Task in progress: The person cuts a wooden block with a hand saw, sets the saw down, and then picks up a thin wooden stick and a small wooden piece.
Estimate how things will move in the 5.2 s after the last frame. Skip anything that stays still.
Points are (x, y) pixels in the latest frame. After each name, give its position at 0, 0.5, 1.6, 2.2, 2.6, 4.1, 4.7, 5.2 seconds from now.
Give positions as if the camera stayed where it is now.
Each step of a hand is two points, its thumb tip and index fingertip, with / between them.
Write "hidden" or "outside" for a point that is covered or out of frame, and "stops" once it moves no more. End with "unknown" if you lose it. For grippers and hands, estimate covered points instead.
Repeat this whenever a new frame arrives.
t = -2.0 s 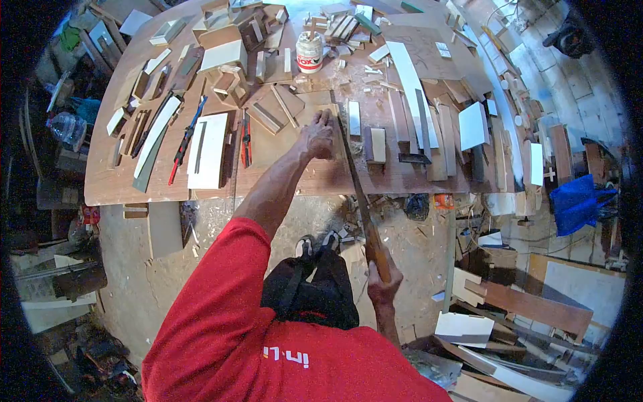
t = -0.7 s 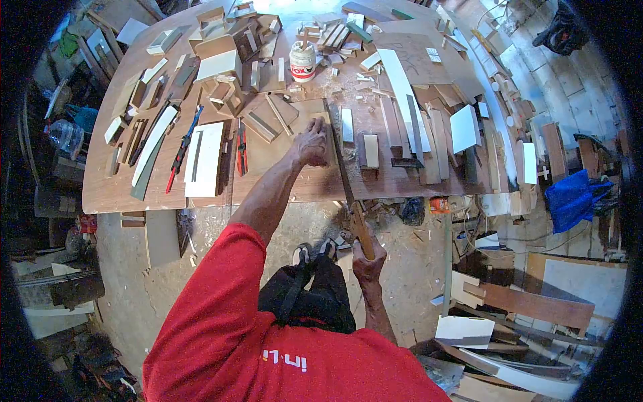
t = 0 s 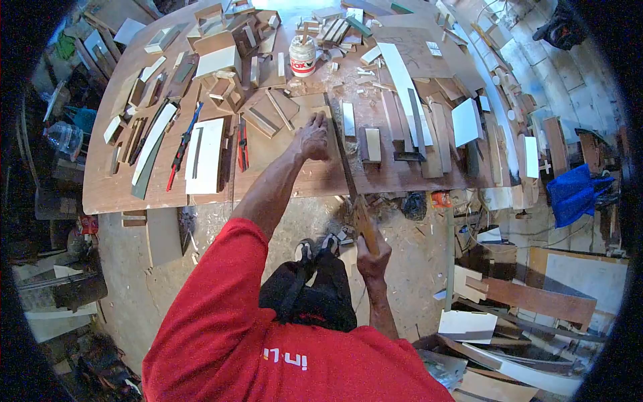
hand saw with wooden handle: (352, 187) (357, 203) (356, 200) (360, 204) (354, 189) (352, 191) (353, 193) (359, 203)
left hand: (323, 160)/(325, 122) (325, 156)/(325, 130) (322, 158)/(325, 124) (326, 159)/(323, 129) (326, 162)/(327, 125) (318, 153)/(318, 144) (323, 151)/(319, 137) (322, 150)/(321, 135)
right hand: (362, 242)/(367, 225) (366, 259)/(371, 245) (368, 257)/(375, 240) (370, 260)/(376, 244) (365, 242)/(370, 228) (361, 244)/(365, 233) (365, 249)/(370, 236) (370, 258)/(375, 244)

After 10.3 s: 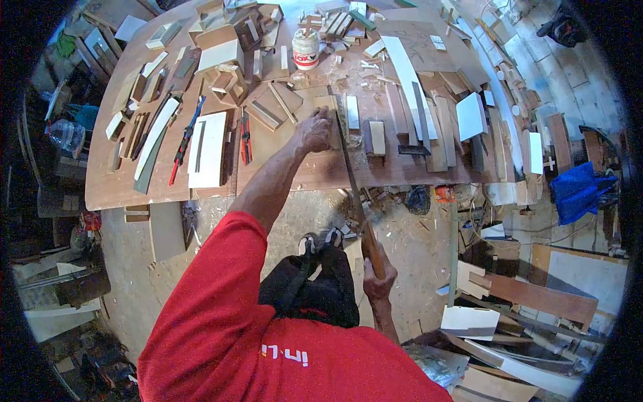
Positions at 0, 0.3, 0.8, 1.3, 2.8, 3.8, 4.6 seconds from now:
hand saw with wooden handle: (357, 196) (356, 190) (361, 207) (356, 194) (358, 194) (364, 213) (363, 212)
right hand: (369, 263)/(374, 245) (369, 258)/(375, 241) (372, 272)/(380, 255) (367, 256)/(375, 240) (370, 257)/(377, 241) (377, 277)/(384, 258) (375, 276)/(383, 258)

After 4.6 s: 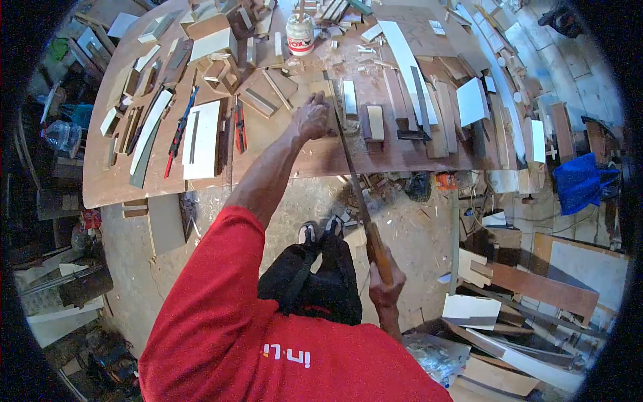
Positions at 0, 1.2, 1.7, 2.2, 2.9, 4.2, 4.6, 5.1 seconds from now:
hand saw with wooden handle: (362, 199) (361, 195) (380, 204) (397, 202) (400, 198) (379, 189) (374, 177) (364, 163)
small wooden block: (327, 99) (327, 99) (319, 103) (317, 98) (305, 101) (318, 106) (321, 89) (320, 85)
left hand: (327, 131)/(321, 116) (327, 133)/(320, 116) (331, 132)/(329, 114) (337, 114)/(318, 95) (316, 115)/(310, 110) (330, 141)/(326, 113) (331, 118)/(327, 92) (329, 121)/(330, 87)
right hand: (375, 266)/(383, 247) (375, 262)/(381, 244) (386, 271)/(396, 253) (397, 267)/(409, 250) (402, 260)/(412, 244) (386, 252)/(397, 234) (382, 239)/(394, 221) (373, 218)/(378, 206)

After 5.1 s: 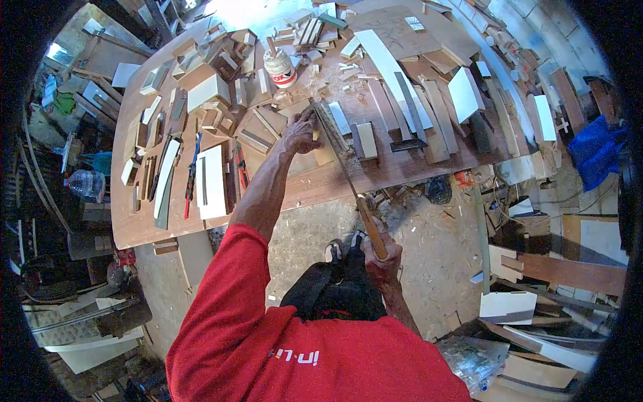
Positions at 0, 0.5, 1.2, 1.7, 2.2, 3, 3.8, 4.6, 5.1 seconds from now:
hand saw with wooden handle: (352, 187) (351, 185) (349, 183) (348, 181) (348, 173) (349, 177) (348, 170) stops
left hand: (321, 147)/(316, 114) (320, 148)/(317, 111) (320, 147)/(319, 119) (318, 147)/(316, 116) (321, 148)/(314, 122) (321, 146)/(312, 121) (322, 145)/(312, 128) (320, 147)/(317, 115) (318, 142)/(314, 125)
right hand: (367, 239)/(372, 226) (364, 244)/(372, 225) (364, 240)/(372, 214) (364, 235)/(371, 209) (366, 228)/(370, 205) (368, 227)/(372, 206) (367, 222)/(371, 204) (366, 217)/(368, 198) (370, 220)/(373, 198)

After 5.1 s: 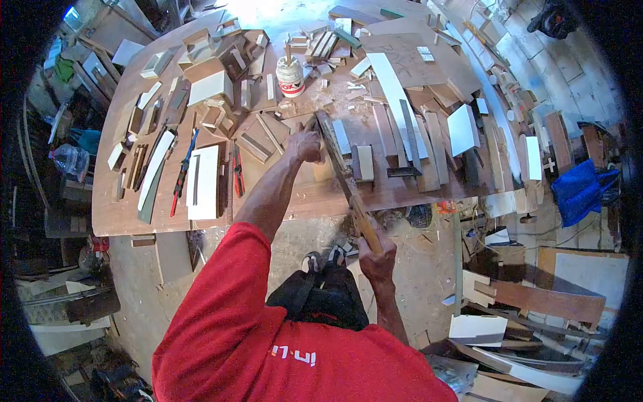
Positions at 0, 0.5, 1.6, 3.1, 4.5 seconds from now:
small wooden block: (310, 124) (310, 124) (309, 134) stops
left hand: (317, 158)/(315, 139) (322, 163)/(314, 141) (320, 164)/(313, 132) (320, 182)/(313, 135) (314, 172)/(313, 136)
right hand: (365, 241)/(370, 220) (362, 242)/(367, 222) (358, 237)/(363, 218) (352, 239)/(357, 227) (362, 253)/(368, 232)

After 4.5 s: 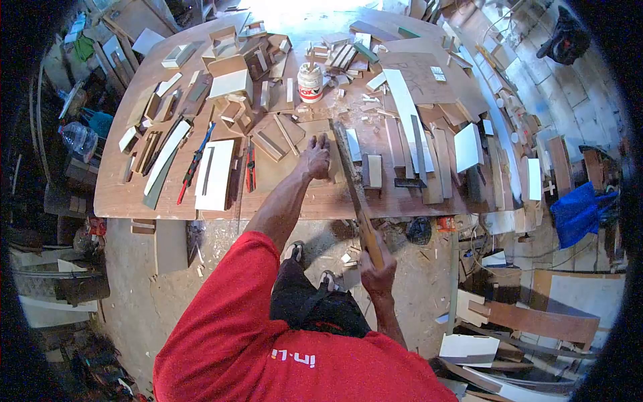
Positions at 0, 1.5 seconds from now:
left hand: (324, 177)/(326, 142) (326, 183)/(322, 159)

